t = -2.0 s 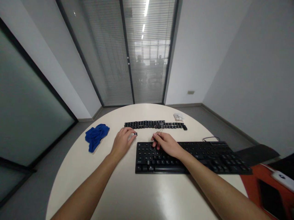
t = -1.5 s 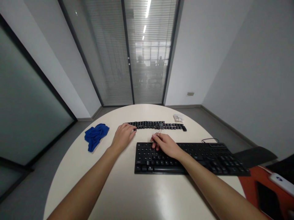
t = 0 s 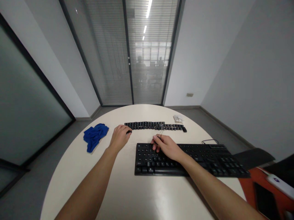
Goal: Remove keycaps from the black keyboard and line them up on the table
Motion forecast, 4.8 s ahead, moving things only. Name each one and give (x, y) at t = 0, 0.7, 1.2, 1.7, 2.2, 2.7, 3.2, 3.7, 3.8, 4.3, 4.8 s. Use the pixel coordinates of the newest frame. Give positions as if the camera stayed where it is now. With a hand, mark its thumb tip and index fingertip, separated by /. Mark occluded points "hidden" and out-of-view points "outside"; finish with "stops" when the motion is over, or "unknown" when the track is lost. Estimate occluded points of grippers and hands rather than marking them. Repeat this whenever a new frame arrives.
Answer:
wire keycap puller with black handle: (157, 142) (160, 145) (159, 146) (159, 145) (160, 145) (160, 143) (159, 138) stops
black keycap: hidden hidden hidden hidden hidden hidden (154, 148) (153, 144) (153, 145) (153, 145) (143, 135)
left hand: (130, 133)/(132, 131) (132, 133)/(134, 130) (149, 152)/(154, 147) (150, 154)/(154, 151) (156, 163)/(156, 158) (156, 157)/(156, 154) (154, 150)/(154, 145) (154, 148)/(155, 145) (154, 149)/(156, 146) (155, 149)/(156, 147) (143, 137)/(144, 134)
right hand: (153, 136)/(152, 144) (154, 141)/(155, 149) (153, 148)/(155, 154) unknown

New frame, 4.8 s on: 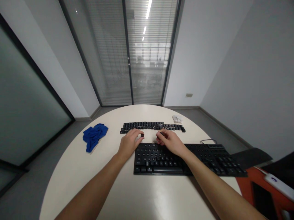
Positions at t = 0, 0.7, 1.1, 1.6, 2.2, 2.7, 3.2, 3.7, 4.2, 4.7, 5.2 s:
wire keycap puller with black handle: (159, 136) (160, 136) (160, 137) (160, 137) (161, 143) (159, 147) stops
black keycap: (142, 135) (132, 131) stops
left hand: (142, 137)/(143, 135) (133, 132)/(134, 130) (133, 133)/(134, 130) (132, 132)/(133, 131) (147, 144)/(149, 142) (151, 152)/(155, 148) (149, 151)/(155, 146) (154, 160)/(156, 155) stops
right hand: (156, 133)/(157, 137) (157, 134)/(157, 138) (157, 134)/(157, 138) (158, 133)/(158, 138) (158, 135)/(158, 143) (154, 147)/(158, 152) (155, 144)/(157, 149) (155, 142)/(159, 150) (156, 139)/(155, 148) stops

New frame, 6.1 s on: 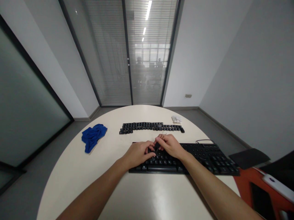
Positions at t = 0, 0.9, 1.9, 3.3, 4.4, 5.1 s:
wire keycap puller with black handle: (157, 145) (157, 144) (157, 146) (162, 140) (159, 144) (159, 144)
black keycap: hidden (149, 150) (149, 150) (136, 133) stops
left hand: (154, 154)/(155, 149) (152, 153)/(154, 150) (148, 148)/(153, 147) (135, 134)/(138, 132) stops
right hand: (155, 138)/(155, 146) (156, 138)/(155, 145) (156, 138)/(156, 148) (162, 131)/(159, 140) (158, 135)/(157, 143) (158, 135)/(156, 144)

